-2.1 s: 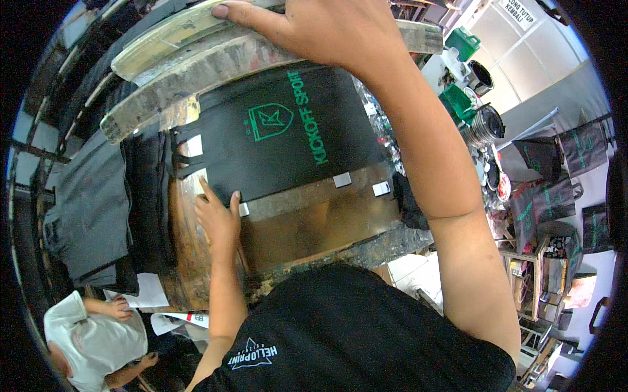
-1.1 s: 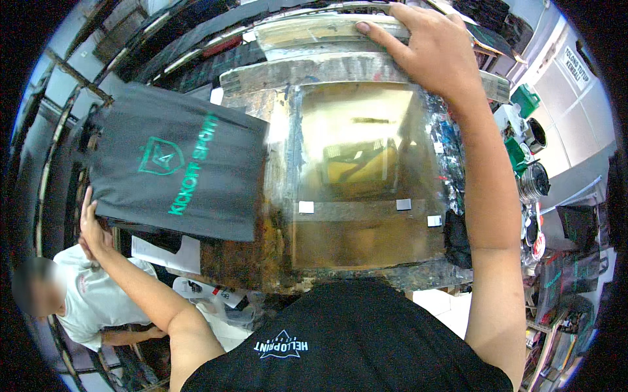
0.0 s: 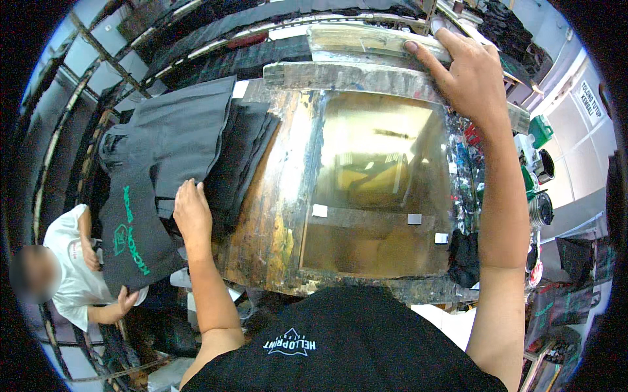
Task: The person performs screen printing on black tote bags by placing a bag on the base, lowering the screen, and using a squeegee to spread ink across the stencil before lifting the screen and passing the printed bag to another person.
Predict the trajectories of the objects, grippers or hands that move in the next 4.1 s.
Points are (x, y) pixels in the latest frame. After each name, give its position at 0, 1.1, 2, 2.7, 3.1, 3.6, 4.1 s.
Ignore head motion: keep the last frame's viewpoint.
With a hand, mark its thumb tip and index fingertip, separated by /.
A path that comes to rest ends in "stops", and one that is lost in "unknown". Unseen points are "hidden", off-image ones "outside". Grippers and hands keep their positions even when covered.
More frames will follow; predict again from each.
wooden screen printing frame: (378, 80) (386, 80) (434, 79) (417, 87) (412, 97) (385, 145) (380, 150)
wooden squeegee: (388, 44) (387, 45) (404, 39) (393, 46) (396, 55) (380, 167) (374, 192)
black tote bag: (177, 137) (263, 155) (362, 152) (373, 160) (283, 138) stops
left hand: (199, 185)/(191, 182) (341, 197)/(353, 182) (406, 173)/(391, 133) (415, 207)/(406, 172) (402, 206)/(382, 168) (323, 215)/(300, 187) (324, 232)/(295, 196)
right hand: (414, 49)/(441, 42) (414, 48)/(433, 34) (412, 26)/(443, 47) (405, 35)/(439, 54) (408, 48)/(440, 62) (405, 182)/(412, 156) (398, 208)/(404, 181)

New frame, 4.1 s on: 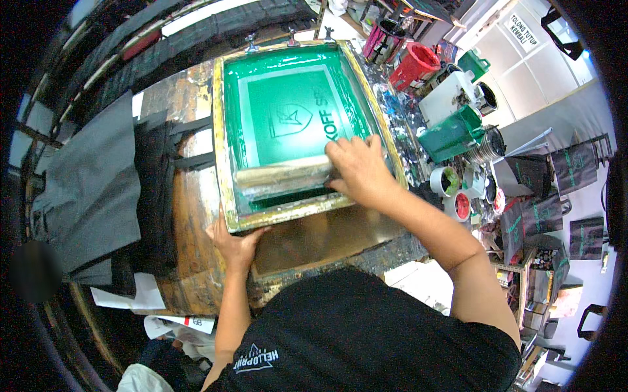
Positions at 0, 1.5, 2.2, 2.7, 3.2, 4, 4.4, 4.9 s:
wooden screen printing frame: (296, 125) (302, 129) (302, 129) (302, 129) (302, 126) (306, 100) (279, 51) (279, 26)
wooden squeegee: (302, 173) (279, 57) (288, 101) (306, 183) (312, 193) (314, 127) (283, 7) outside
black tote bag: (194, 145) (194, 145) (194, 145) (194, 145) (194, 145) (194, 145) (194, 145) (284, 122)
left hand: (265, 229)/(221, 204) (271, 72)/(248, 49) (281, 109)/(256, 107) (303, 190)/(275, 189) (264, 227)/(226, 205) (215, 180)/(173, 160) (231, 186)/(198, 167) (197, 162)/(194, 138)
right hand: (334, 182)/(332, 152) (296, 55)/(290, 45) (314, 105)/(308, 88) (336, 174)/(333, 168) (332, 205)/(331, 184) (310, 138)/(348, 104) outside/(342, 2) outside

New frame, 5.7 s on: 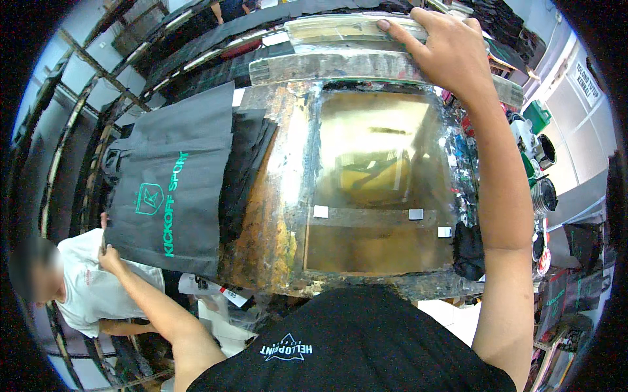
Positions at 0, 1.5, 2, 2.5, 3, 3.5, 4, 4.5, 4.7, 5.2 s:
wooden screen printing frame: (368, 69) (391, 65) (392, 64) (386, 77) (388, 147) (389, 146) (392, 159) (394, 148) stops
wooden squeegee: (368, 31) (374, 29) (366, 30) (358, 54) (391, 163) (383, 167) (386, 89) (388, 83) (387, 86) (388, 102)
black tote bag: (186, 116) (382, 154) (341, 143) (303, 133) stops
left hand: (104, 241)/(100, 243) (405, 197)/(400, 162) unknown
right hand: (385, 30)/(417, 24) (373, 12)/(420, 34) (380, 5)/(406, 9) (384, 35)/(426, 50) (414, 181)/(421, 157) (408, 181)/(410, 155) (401, 98)/(398, 76) (403, 89)/(400, 73) (406, 89)/(401, 78) (409, 108)/(404, 96)

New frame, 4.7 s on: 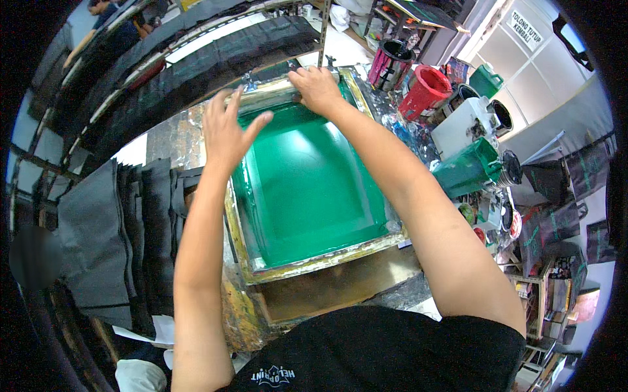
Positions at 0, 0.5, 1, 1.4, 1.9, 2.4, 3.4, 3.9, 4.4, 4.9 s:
wooden screen printing frame: (310, 176) (310, 176) (310, 176) (310, 176) (308, 180) (311, 176) (273, 85) (273, 88) (268, 78) (267, 77)
wooden squeegee: (280, 93) (285, 114) (303, 200) (315, 231) (322, 250) (319, 233) (255, 42) (252, 39) (245, 35) (244, 40)
black tote bag: (194, 178) (194, 178) (194, 178) (194, 178) (194, 178) (194, 178) (306, 167) (161, 256) (144, 282) outside
black tote bag: (90, 233) (90, 233) (90, 233) (90, 233) (90, 233) (90, 233) (90, 233) (90, 233) (90, 233) (89, 247)
left hand: (269, 118)/(240, 93) (279, 122)/(252, 120) (300, 211)/(270, 210) (312, 247)/(283, 236) (264, 279)/(238, 259) (242, 265)/(205, 246) (234, 225)/(225, 202) (64, 287)/(55, 265) (98, 354)/(96, 353) (119, 250)/(115, 249)
right hand: (302, 90)/(293, 79) (311, 113)/(303, 101) (339, 198)/(330, 184) (348, 227)/(344, 218) (331, 265)/(345, 238) (324, 247)/(357, 208) (260, 10)/(344, 28) (269, 26)/(345, 25) (306, 19)/outside (302, 25)/outside

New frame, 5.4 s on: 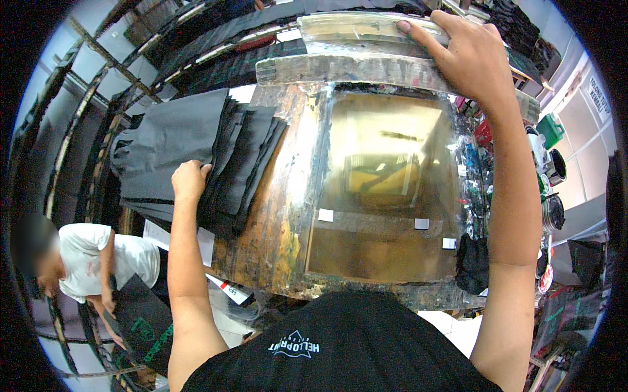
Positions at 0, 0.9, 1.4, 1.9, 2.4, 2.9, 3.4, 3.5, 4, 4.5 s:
wooden screen printing frame: (383, 72) (387, 68) (392, 61) (390, 68) (396, 84) (382, 155) (383, 155) (383, 156) (383, 163) (390, 158)
wooden squeegee: (378, 31) (386, 34) (374, 28) (368, 34) (367, 55) (385, 174) (377, 179) (378, 157) (377, 89) (382, 89)
black tote bag: (172, 147) (318, 156) (371, 158) (384, 162) (293, 143) stops
left hand: (206, 165)/(197, 170) (393, 162)/(385, 158) (401, 199)/(391, 157) (416, 208)/(409, 164) (354, 163)/(333, 142) (331, 227)/(305, 196) (326, 238)/(298, 204) (325, 240)/(297, 207) (329, 242)/(299, 205) (338, 167)/(318, 130)
right hand: (411, 30)/(437, 26) (399, 21)/(440, 43) (395, 9)/(433, 34) (398, 12)/(435, 40) (404, 47)/(443, 62) (413, 189)/(418, 162) (404, 191)/(407, 163) (404, 170)/(406, 143) (391, 97)/(387, 75) (396, 92)/(392, 80)

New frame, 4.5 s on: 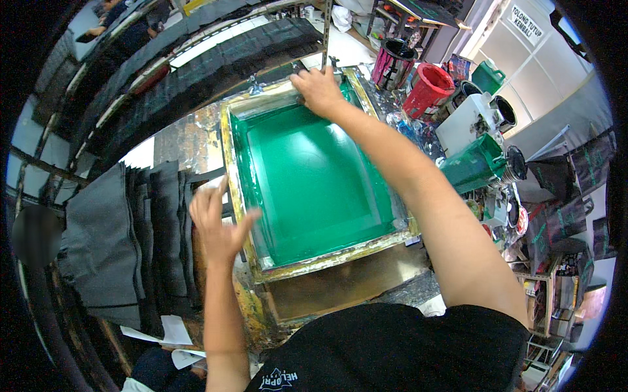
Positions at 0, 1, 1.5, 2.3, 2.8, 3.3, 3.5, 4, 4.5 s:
wooden screen printing frame: (312, 176) (312, 176) (312, 176) (314, 180) (293, 156) (276, 102) (294, 121) (275, 109) (277, 101)
wooden squeegee: (283, 95) (300, 156) (322, 241) (326, 249) (284, 144) (261, 61) (282, 76) (253, 69) (248, 63)
black tote bag: (211, 180) (211, 180) (211, 180) (211, 180) (211, 180) (309, 169) (308, 171) (197, 232) (162, 299)
left hand: (262, 214)/(224, 181) (298, 166)/(270, 164) (323, 248)/(293, 247) (272, 281)/(241, 263) (191, 226)/(157, 208) (258, 241)/(224, 223) (246, 231)/(230, 209) (88, 261)/(78, 240) (96, 330)/(92, 324)
right hand: (300, 92)/(292, 80) (325, 151)/(317, 141) (351, 230)/(348, 225) (338, 266)/(350, 237) (280, 145)/(354, 108) (260, 34)/(340, 41) (272, 52)/(342, 46) (269, 60)/(328, 29) (277, 49)/(339, 26)

